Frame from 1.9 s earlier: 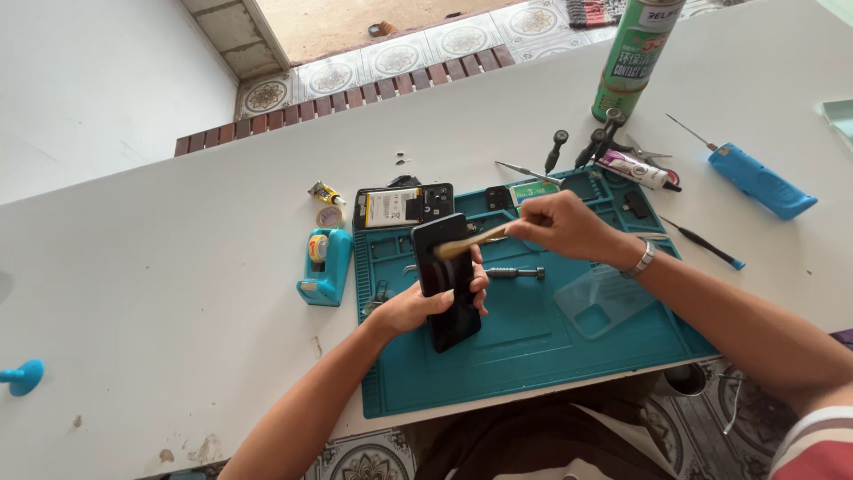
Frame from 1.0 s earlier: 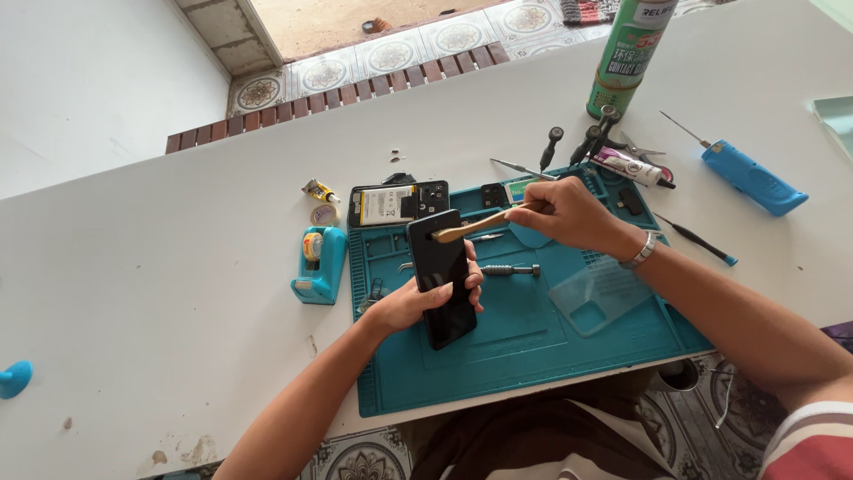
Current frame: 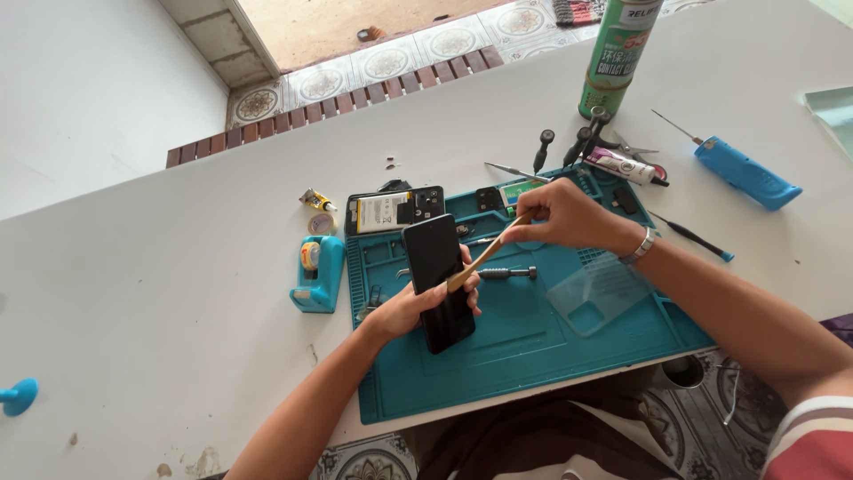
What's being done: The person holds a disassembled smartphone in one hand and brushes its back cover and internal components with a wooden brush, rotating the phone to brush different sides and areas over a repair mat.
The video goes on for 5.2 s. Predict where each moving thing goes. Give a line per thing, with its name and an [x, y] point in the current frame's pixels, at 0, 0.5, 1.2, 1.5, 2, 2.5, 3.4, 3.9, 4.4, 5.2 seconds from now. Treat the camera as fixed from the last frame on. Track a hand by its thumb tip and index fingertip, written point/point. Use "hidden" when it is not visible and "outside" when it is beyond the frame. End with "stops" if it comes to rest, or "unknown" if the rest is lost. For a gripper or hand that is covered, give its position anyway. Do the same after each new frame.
wooden brush: [488, 251] [486, 279] [492, 205] [490, 199] [493, 208] [490, 238] [492, 279] [491, 275] [481, 285] [482, 247]
left hand: [441, 291]/[471, 258] [445, 284]/[472, 261] [452, 283]/[474, 259] [455, 294]/[477, 263] [451, 286]/[475, 262] [449, 281]/[472, 256] [447, 278]/[472, 263] [448, 279]/[474, 264] [448, 277]/[477, 267] [440, 271]/[479, 272]
right hand: [506, 242]/[527, 233] [504, 268]/[522, 253] [508, 198]/[529, 207] [505, 192]/[541, 209] [508, 199]/[533, 217] [501, 227]/[529, 227] [506, 267]/[532, 251] [505, 265]/[528, 251] [497, 273]/[520, 257] [501, 241]/[517, 236]

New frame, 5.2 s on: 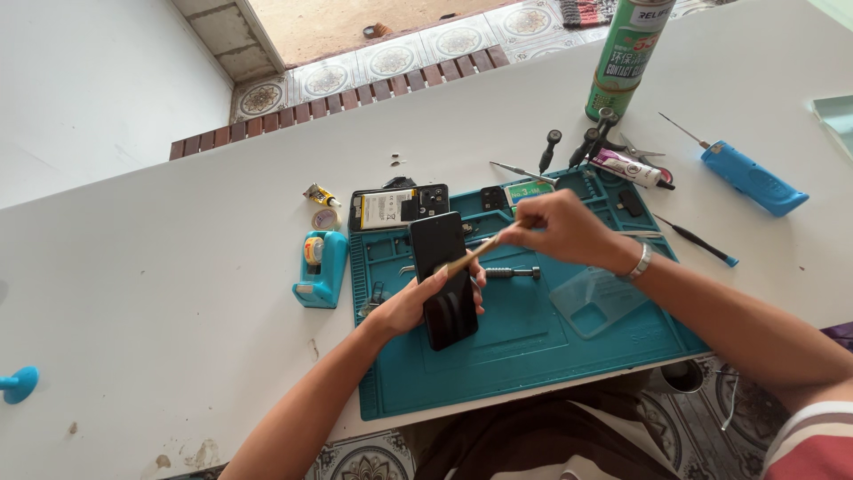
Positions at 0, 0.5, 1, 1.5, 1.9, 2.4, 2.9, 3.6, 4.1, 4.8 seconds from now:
wooden brush: [485, 247] [486, 247] [482, 264] [484, 263] [479, 273] [475, 277] [474, 261] [475, 241] [474, 256] [482, 229]
left hand: [442, 270]/[481, 271] [444, 269]/[480, 271] [445, 270]/[478, 267] [444, 272]/[481, 288] stops
right hand: [504, 241]/[520, 237] [502, 243]/[521, 242] [501, 254]/[522, 249] [502, 249]/[520, 245] [498, 261]/[513, 249] [493, 268]/[510, 252] [492, 253]/[510, 245] [499, 234]/[529, 245] [497, 248]/[524, 253] [507, 220]/[531, 228]

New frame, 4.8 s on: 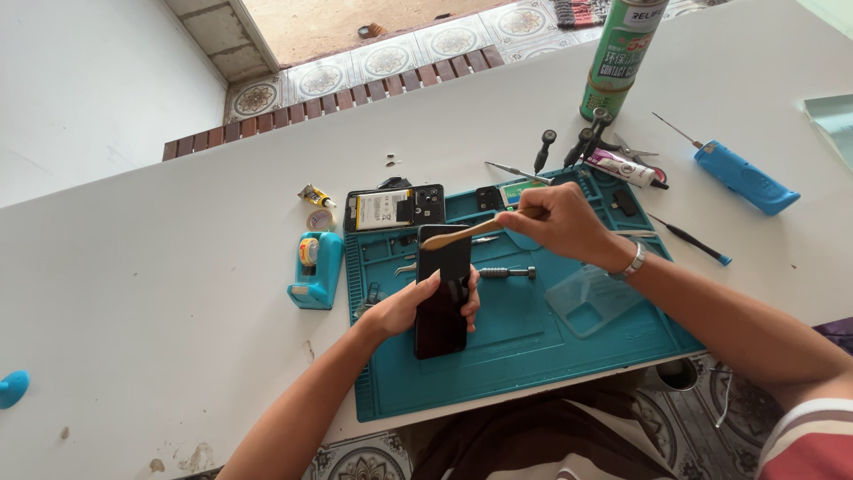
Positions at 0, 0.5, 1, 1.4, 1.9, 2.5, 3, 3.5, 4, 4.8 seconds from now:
black smartphone: [443, 291] [443, 291] [445, 291] [446, 292] [442, 287] [436, 283] [413, 290] [420, 303] [441, 311] [445, 306]
wooden brush: [477, 229] [477, 226] [473, 246] [476, 263] [483, 271] [483, 244] [470, 294] [465, 260] [470, 254] [487, 267]
left hand: [433, 272]/[472, 289] [433, 273]/[473, 289] [408, 260]/[474, 292] [390, 256]/[478, 289] [390, 257]/[468, 280] [417, 246]/[447, 288] [392, 245]/[422, 277] [407, 256]/[431, 287] [429, 268]/[457, 290] [430, 281]/[452, 273]
right hand: [502, 220]/[526, 228] [503, 219]/[533, 230] [498, 240]/[529, 244] [498, 253]/[525, 249] [502, 259]/[527, 249] [512, 233]/[534, 229] [495, 283]/[514, 277] [489, 257]/[498, 252] [496, 249]/[511, 264] [504, 264]/[532, 273]

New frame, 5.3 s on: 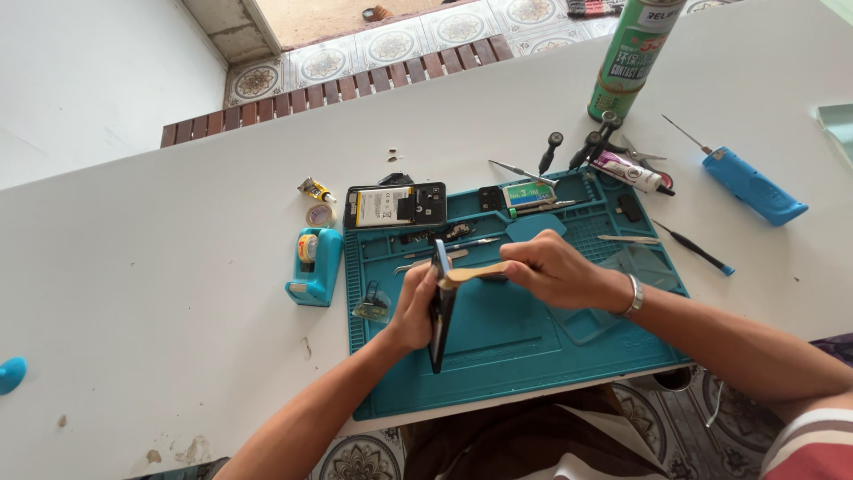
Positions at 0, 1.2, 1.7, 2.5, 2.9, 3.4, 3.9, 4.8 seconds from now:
black smartphone: [443, 305] [445, 294] [456, 292] [445, 283] [443, 285] [445, 278] [412, 298] [379, 272]
wooden brush: [488, 269] [475, 260] [475, 257] [474, 249] [473, 264] [479, 269] [469, 290] [459, 309]
left hand: [430, 270]/[454, 288] [474, 321]/[432, 247] [484, 321]/[432, 235] [473, 302]/[426, 225] [470, 303]/[423, 224] [467, 289]/[444, 236] [431, 319]/[415, 269] [336, 244]/[388, 242]
right hand: [502, 268]/[533, 277] [492, 257]/[517, 292] [496, 250]/[523, 288] [495, 243]/[524, 276] [491, 255]/[527, 284] [487, 259]/[525, 285] [483, 283]/[523, 307] [477, 312]/[504, 320]

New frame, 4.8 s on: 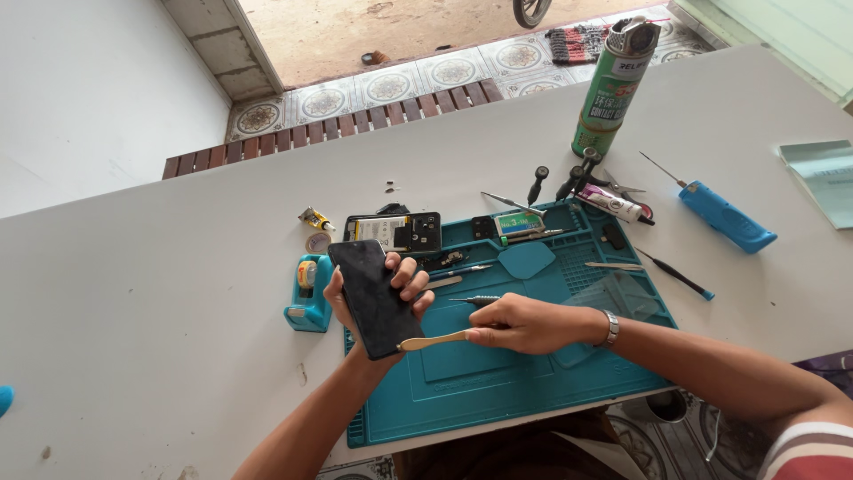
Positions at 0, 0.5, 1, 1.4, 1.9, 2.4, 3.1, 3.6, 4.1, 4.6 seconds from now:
black smartphone: [375, 299] [370, 295] [382, 301] [366, 294] [381, 298] [369, 294] [371, 297] [388, 296] [409, 307] [409, 304]
left hand: [334, 272]/[384, 270] [332, 262]/[384, 266] [344, 272]/[394, 274] [326, 265]/[379, 264] [341, 267]/[393, 272] [331, 261]/[384, 265] [330, 268]/[384, 268] [362, 263]/[399, 275] [404, 259]/[416, 282] [382, 261]/[420, 285]

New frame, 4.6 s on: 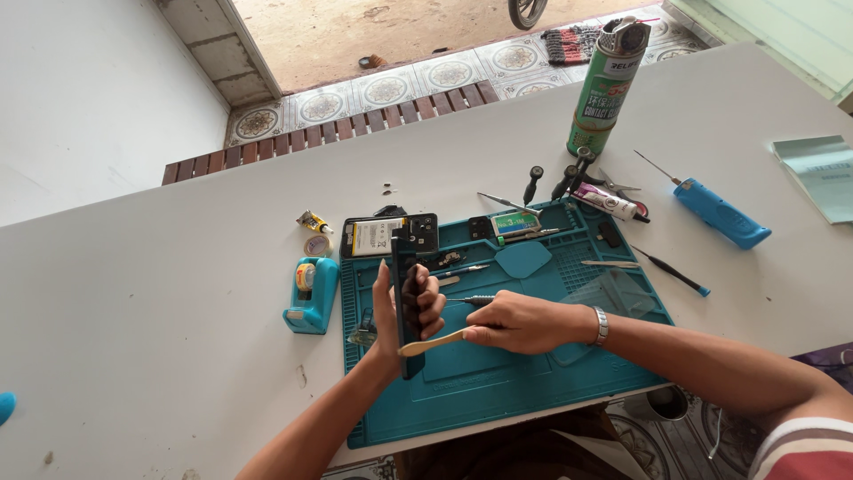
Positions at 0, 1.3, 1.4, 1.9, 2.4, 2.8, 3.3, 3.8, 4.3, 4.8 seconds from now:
black smartphone: [408, 305] [393, 304] [393, 304] [409, 312] [415, 320] [407, 310] [406, 301] [416, 323] [414, 314] [422, 321]
wooden brush: [450, 337] [453, 348] [453, 350] [456, 340] [463, 283] [455, 318] [455, 337] [463, 274] [456, 308] [455, 345]
left hand: [380, 263]/[418, 286] [367, 262]/[403, 280] [366, 262]/[403, 281] [393, 264]/[419, 287] [404, 269]/[425, 295] [391, 262]/[418, 284] [392, 258]/[419, 283] [406, 267]/[431, 294] [403, 264]/[431, 290] [421, 270]/[436, 295]
right hand: [467, 338]/[492, 347] [470, 347]/[506, 344] [470, 348]/[507, 345] [469, 340]/[500, 337] [472, 288]/[500, 303] [469, 323]/[494, 327] [469, 336]/[505, 333] [475, 279]/[496, 298] [468, 312]/[490, 320] [471, 342]/[506, 338]

